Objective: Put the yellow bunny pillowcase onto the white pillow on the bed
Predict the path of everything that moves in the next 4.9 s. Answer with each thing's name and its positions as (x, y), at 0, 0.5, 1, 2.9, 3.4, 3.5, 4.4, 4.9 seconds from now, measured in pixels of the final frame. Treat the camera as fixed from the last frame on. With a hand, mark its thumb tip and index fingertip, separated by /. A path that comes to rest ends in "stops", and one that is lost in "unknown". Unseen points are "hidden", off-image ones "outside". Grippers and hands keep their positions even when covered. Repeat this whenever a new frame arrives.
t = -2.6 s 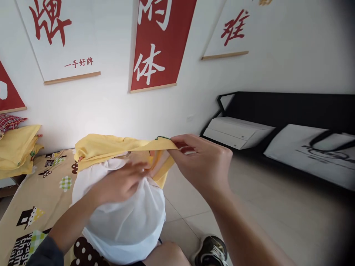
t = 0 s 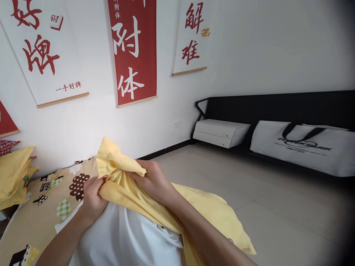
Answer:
yellow bunny pillowcase: (153, 201) (150, 187) (138, 175) (86, 186) (72, 179) (75, 181) (84, 211) (84, 200)
white pillow: (125, 240) (119, 232) (121, 230) (98, 260) (89, 240) (96, 242) (111, 257) (109, 256)
left hand: (106, 183)/(107, 188) (86, 177)/(91, 169) (80, 187)/(85, 177) (56, 189)/(51, 180) unknown
right hand: (123, 167)/(132, 179) (148, 168)/(142, 171) (157, 163)/(155, 165) (174, 174)/(165, 159) (110, 176)/(112, 174) (108, 179)/(111, 166) (106, 219)/(106, 186) (125, 199)/(124, 188)

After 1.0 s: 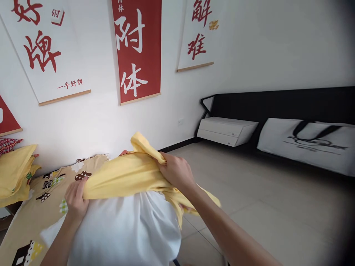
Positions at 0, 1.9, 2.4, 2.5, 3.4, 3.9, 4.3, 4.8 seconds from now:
yellow bunny pillowcase: (141, 174) (89, 184) (74, 179) (78, 182) (87, 210) (85, 200) (78, 194) (72, 185)
white pillow: (125, 231) (102, 262) (93, 243) (100, 245) (115, 260) (113, 260) (102, 256) (120, 255)
left hand: (82, 186)/(87, 176) (58, 188)/(53, 179) unknown
right hand: (162, 163)/(160, 165) (180, 175)/(170, 159) (114, 176)/(116, 174) (112, 179)/(115, 165) (109, 220)/(109, 186) (129, 199)/(128, 189) (142, 214)/(136, 194) (152, 209)/(139, 195)

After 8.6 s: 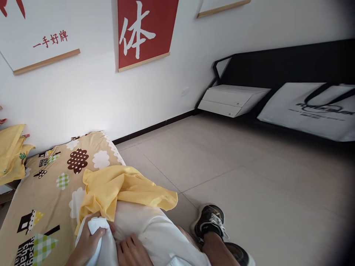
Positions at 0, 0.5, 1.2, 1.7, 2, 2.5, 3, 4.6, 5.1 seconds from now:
yellow bunny pillowcase: (121, 188) (121, 188) (121, 188) (121, 188) (121, 188) (121, 188) (120, 187) (122, 189) (131, 194)
white pillow: (141, 236) (135, 235) (126, 232) (125, 232) (127, 233) (126, 232) (125, 232) hidden (129, 232)

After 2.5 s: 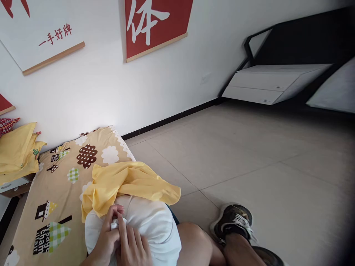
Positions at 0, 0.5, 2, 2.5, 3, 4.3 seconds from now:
yellow bunny pillowcase: (126, 183) (129, 183) (131, 185) (140, 190) (152, 184) (129, 177)
white pillow: (136, 228) (135, 227) hidden (139, 227) (140, 219) (134, 221)
left hand: (120, 233)/(122, 212) (106, 206)/(112, 194) (119, 195)/(121, 194) (134, 202)/(123, 203) (127, 186)/(124, 192) (117, 184)/(114, 186)
right hand: (123, 235)/(118, 216) (126, 230)/(114, 225) unknown

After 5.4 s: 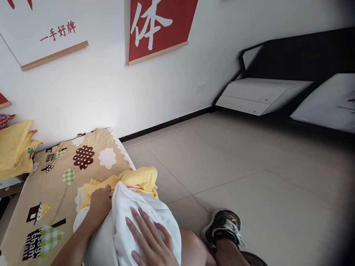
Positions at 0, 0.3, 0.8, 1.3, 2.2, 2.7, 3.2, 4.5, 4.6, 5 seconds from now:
yellow bunny pillowcase: (128, 182) (129, 179) (124, 178) (126, 183) (129, 180) (126, 177) (124, 179) (108, 166) (105, 166) (108, 158)
white pillow: (129, 225) (128, 223) (124, 221) (127, 226) (126, 221) (128, 218) (127, 219) (124, 204) (122, 202) (130, 199)
left hand: (111, 196)/(111, 198) (114, 185)/(111, 191) (119, 193)/(114, 200) (119, 203)/(115, 207) (124, 192)/(119, 194) (102, 194)/(101, 192) (102, 200)/(99, 198) (90, 189)/(86, 194) (89, 190)/(84, 194) (91, 190)/(93, 192)

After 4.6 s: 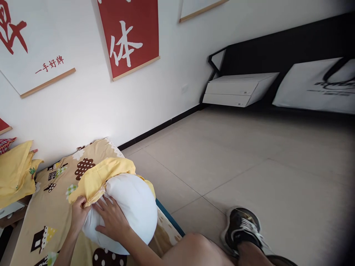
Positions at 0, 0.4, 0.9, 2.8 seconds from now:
yellow bunny pillowcase: (103, 176) (104, 167) (105, 174) (96, 194)
white pillow: (123, 211) (129, 206) (126, 213) (103, 239)
left hand: (90, 203)/(85, 207) (91, 202)/(93, 203) (94, 191)/(100, 189) (97, 197)/(98, 194)
right hand: (94, 229)/(92, 203) (96, 210)/(90, 201) (116, 213)/(114, 193) (118, 202)/(120, 175)

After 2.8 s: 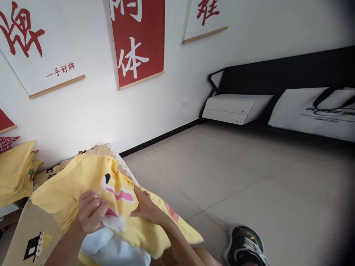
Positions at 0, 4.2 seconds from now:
yellow bunny pillowcase: (105, 199) (100, 240)
white pillow: (114, 248) (92, 217)
left hand: (111, 202)/(112, 199) (55, 230)/(50, 229)
right hand: (126, 210)/(126, 182) (134, 218)/(139, 217)

